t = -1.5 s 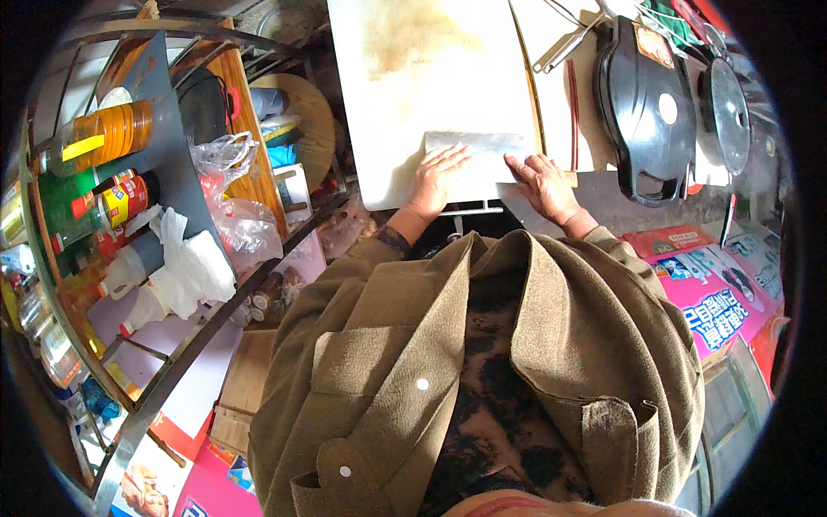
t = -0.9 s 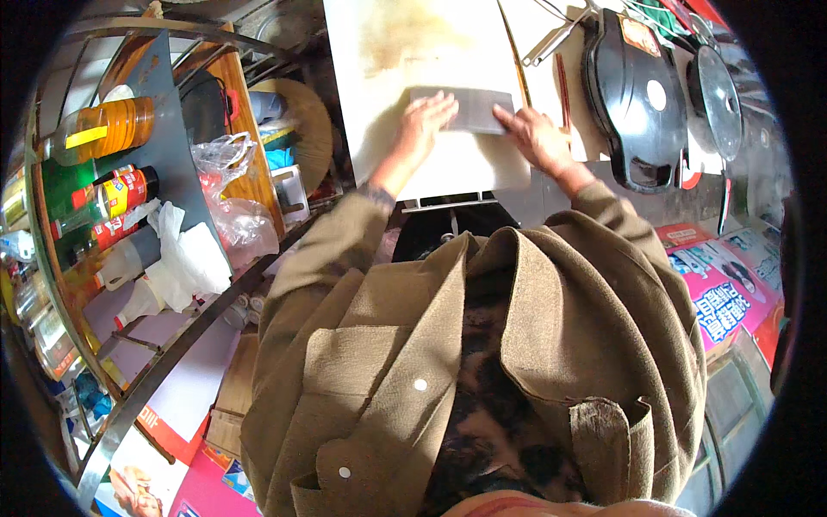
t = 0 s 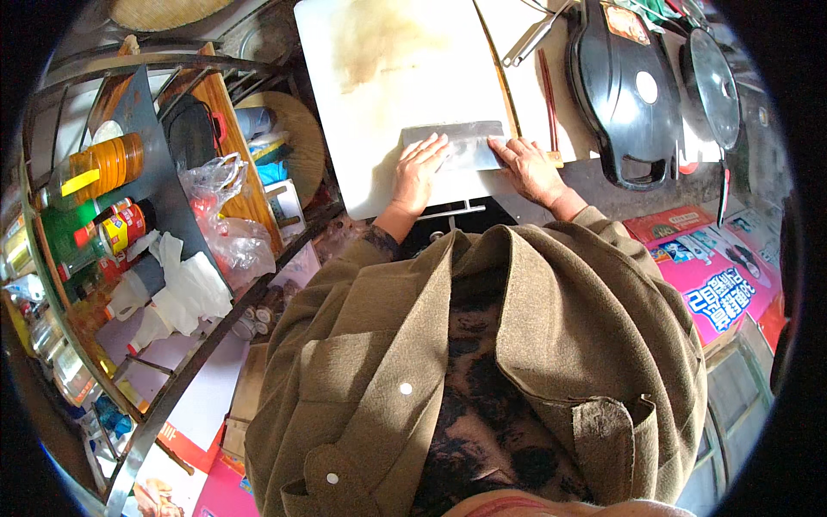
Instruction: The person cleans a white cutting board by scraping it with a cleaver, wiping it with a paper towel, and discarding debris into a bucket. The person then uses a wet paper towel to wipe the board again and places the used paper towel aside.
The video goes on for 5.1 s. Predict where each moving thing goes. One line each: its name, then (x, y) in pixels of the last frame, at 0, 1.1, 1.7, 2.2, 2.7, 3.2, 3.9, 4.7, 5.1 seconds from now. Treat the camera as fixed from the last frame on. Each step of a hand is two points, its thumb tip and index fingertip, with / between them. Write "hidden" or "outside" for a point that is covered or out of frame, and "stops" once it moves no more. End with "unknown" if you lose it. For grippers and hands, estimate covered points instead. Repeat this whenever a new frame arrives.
steel cleaver with wooden handle: (468, 146) (457, 111) (444, 96) (430, 64) (409, 114) (397, 135) (369, 121) (374, 78) (374, 132)
left hand: (442, 161)/(449, 148) (415, 118)/(438, 113) (337, 167)/(304, 155) (369, 177)/(352, 162) (357, 172)/(314, 152) (360, 149)/(363, 123) (346, 115)/(349, 106) (347, 68)/(355, 59) (337, 126)/(345, 110)
right hand: (505, 171)/(492, 138) (493, 136)/(478, 107) (481, 121)/(467, 92) (442, 107)/(442, 95) (439, 137)/(428, 113) (432, 155)/(411, 128) (384, 149)/(385, 116) (377, 110)/(388, 80) (396, 159)/(394, 124)

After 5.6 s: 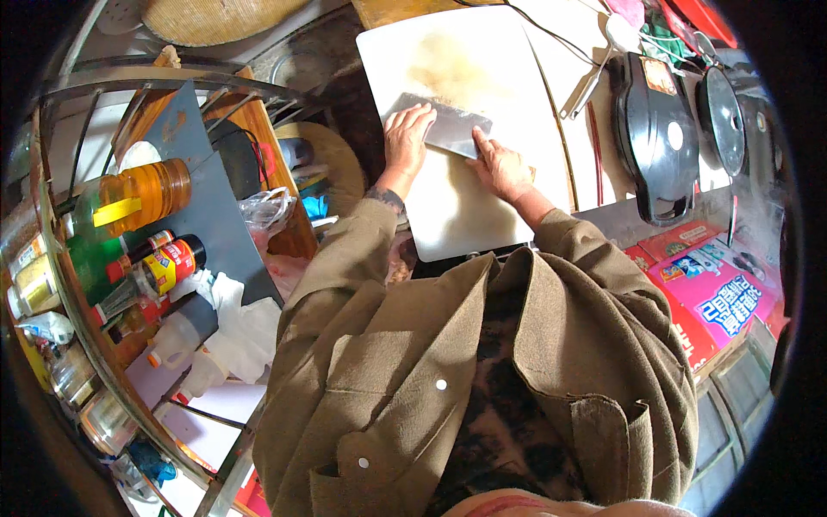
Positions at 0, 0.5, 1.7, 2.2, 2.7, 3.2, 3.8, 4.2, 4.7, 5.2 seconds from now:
steel cleaver with wooden handle: (451, 131) (464, 174) (497, 125) (495, 136) (489, 150) stops
crumpled white paper towel: hidden hidden hidden hidden hidden hidden (678, 30) (587, 49) (541, 98) (537, 89)
left hand: (427, 123)/(434, 114) (430, 178)/(441, 158) (474, 128)/(481, 114) (465, 144)/(480, 126) (445, 173)/(457, 151) (413, 210)/(410, 184) (431, 226)/(423, 202) (416, 218)/(410, 195) (417, 203)/(393, 184) (417, 207)/(406, 192)
right hand: (471, 163)/(477, 129) (493, 199)/(488, 166) (527, 152)/(523, 121) (524, 162)/(520, 132) (533, 162)/(532, 144) (684, 83)/(684, 79) (681, 33)/(685, 29) (593, 43)/(593, 41) (544, 105)/(546, 98) (532, 90)/(535, 87)

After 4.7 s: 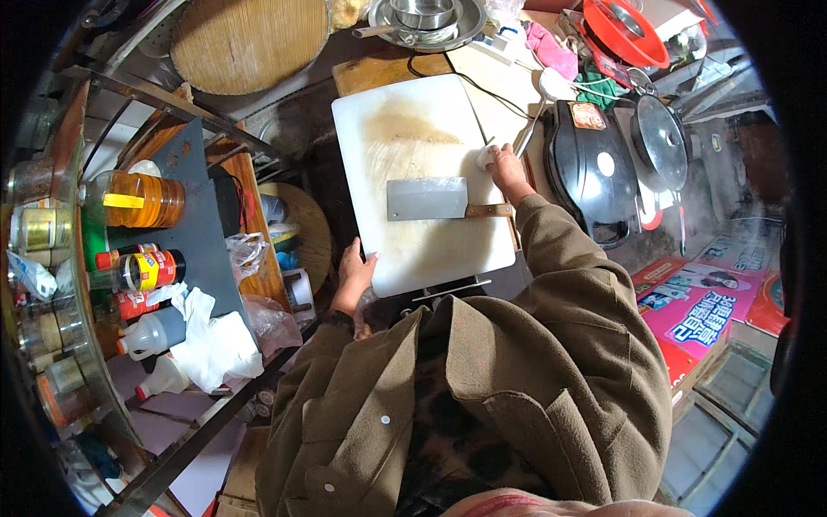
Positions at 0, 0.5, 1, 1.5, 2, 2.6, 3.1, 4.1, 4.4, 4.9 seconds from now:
crumpled white paper towel: (486, 156) (482, 148) (425, 135) (420, 116) (379, 110) (404, 128) (439, 137) (424, 155) (427, 137) (413, 120)
left hand: (376, 254)/(355, 238) (376, 259)/(367, 246) (380, 261)/(366, 246) (384, 260)/(368, 247) (387, 259)/(370, 246) (389, 254)/(370, 245) (388, 252)/(373, 246) (386, 251)/(372, 248) stops
right hand: (488, 162)/(490, 156) (477, 150)/(480, 147) (426, 130)/(429, 130) (417, 111)/(420, 111) (373, 113)/(379, 111) (408, 134)/(411, 134) (442, 138)/(443, 139) (424, 159)/(423, 155) (424, 141)/(426, 137) (410, 125)/(413, 124)

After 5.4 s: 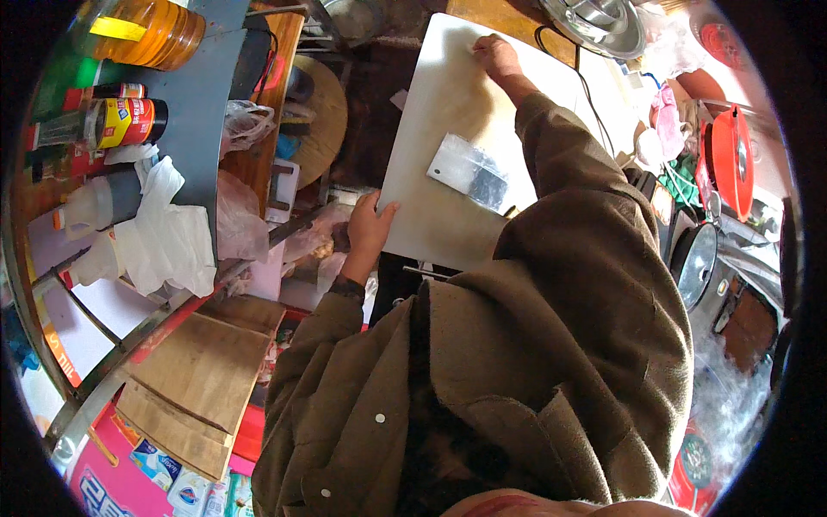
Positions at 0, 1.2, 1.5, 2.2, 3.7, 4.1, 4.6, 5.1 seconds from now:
steel cleaver with wooden handle: (477, 178) (477, 178) (477, 178) (459, 184) (427, 187) (432, 198) (434, 193) (458, 210)
crumpled white paper towel: (477, 45) (522, 124) (536, 153) (515, 193) (503, 154) (459, 152) (448, 226) (516, 184)
left hand: (395, 205)/(381, 192) (453, 242)/(455, 229) (502, 240)/(506, 242) (477, 222)/(481, 226) (416, 237)/(406, 233) (413, 239)/(405, 239) (409, 233)/(409, 235) (413, 248)/(418, 225)
right hand: (476, 54)/(476, 50) (523, 133)/(519, 129) (541, 153)/(539, 155) (527, 197)/(528, 198) (500, 158)/(502, 151) (467, 152)/(465, 147) (466, 223)/(457, 218) (522, 188)/(524, 177)

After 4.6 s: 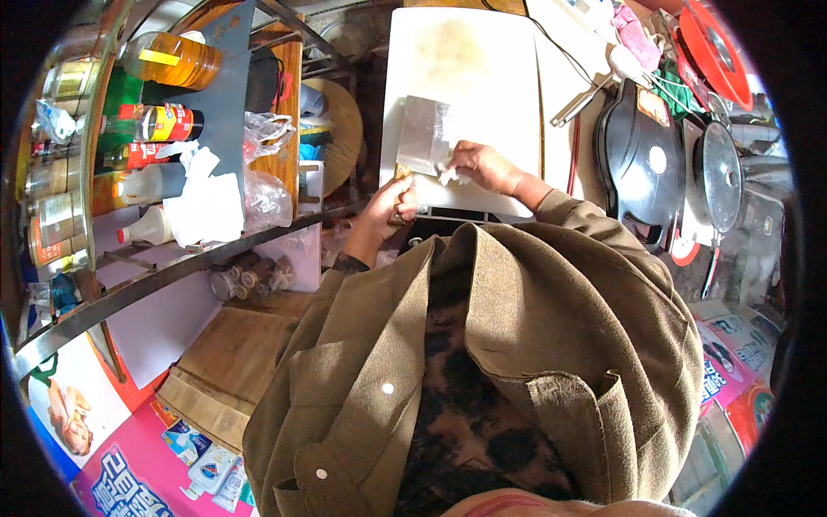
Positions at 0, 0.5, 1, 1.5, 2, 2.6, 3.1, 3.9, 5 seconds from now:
steel cleaver with wooden handle: (421, 140) (446, 150) (434, 156) (384, 149) (344, 134) (364, 136) (359, 135) (333, 189) (336, 203)
crumpled white paper towel: (447, 172) (496, 118) (429, 137) (526, 84) (495, 81) (522, 78) (461, 90) (458, 117) (466, 26)
left hand: (409, 180)/(411, 183) (415, 192)/(417, 173) (418, 201)/(413, 176) (380, 210)/(368, 198) (371, 175)/(368, 173) (386, 184)/(379, 179) (383, 182)/(376, 183) (367, 216)/(360, 218) (370, 246)/(364, 248)
right hand: (463, 166)/(453, 162) (503, 121)/(501, 111) (438, 147)/(433, 133) (523, 84)/(523, 81) (488, 81)/(490, 82) (525, 79)/(520, 77) (462, 91)/(460, 85) (457, 124)/(458, 123) (462, 25)/(465, 22)

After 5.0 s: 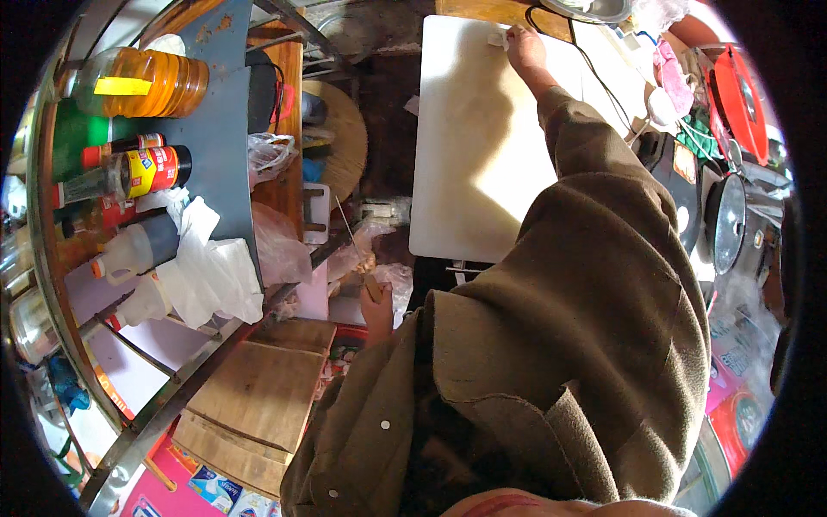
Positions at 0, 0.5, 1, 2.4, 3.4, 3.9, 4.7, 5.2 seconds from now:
steel cleaver with wooden handle: (351, 242) (350, 240) (349, 231) (718, 305) (782, 246) (760, 268) (618, 352) (554, 327)
crumpled white paper towel: (499, 40) (443, 117) (417, 201) (591, 331) (684, 310) (730, 260) hidden hidden
left hand: (389, 285)/(381, 285) (389, 282)/(380, 280) (380, 280)/(371, 277) (657, 347)/(661, 345) (750, 279)/(757, 278) (734, 315)/(740, 314) (610, 366)/(598, 373) (560, 351)/(547, 357)
right hand: (498, 41)/(501, 37) (453, 128)/(445, 125) (437, 196)/(436, 192) (593, 327)/(591, 326) (684, 311)/(685, 310) (725, 273)/(726, 271) (748, 244)/(746, 240) (720, 314)/(713, 314)

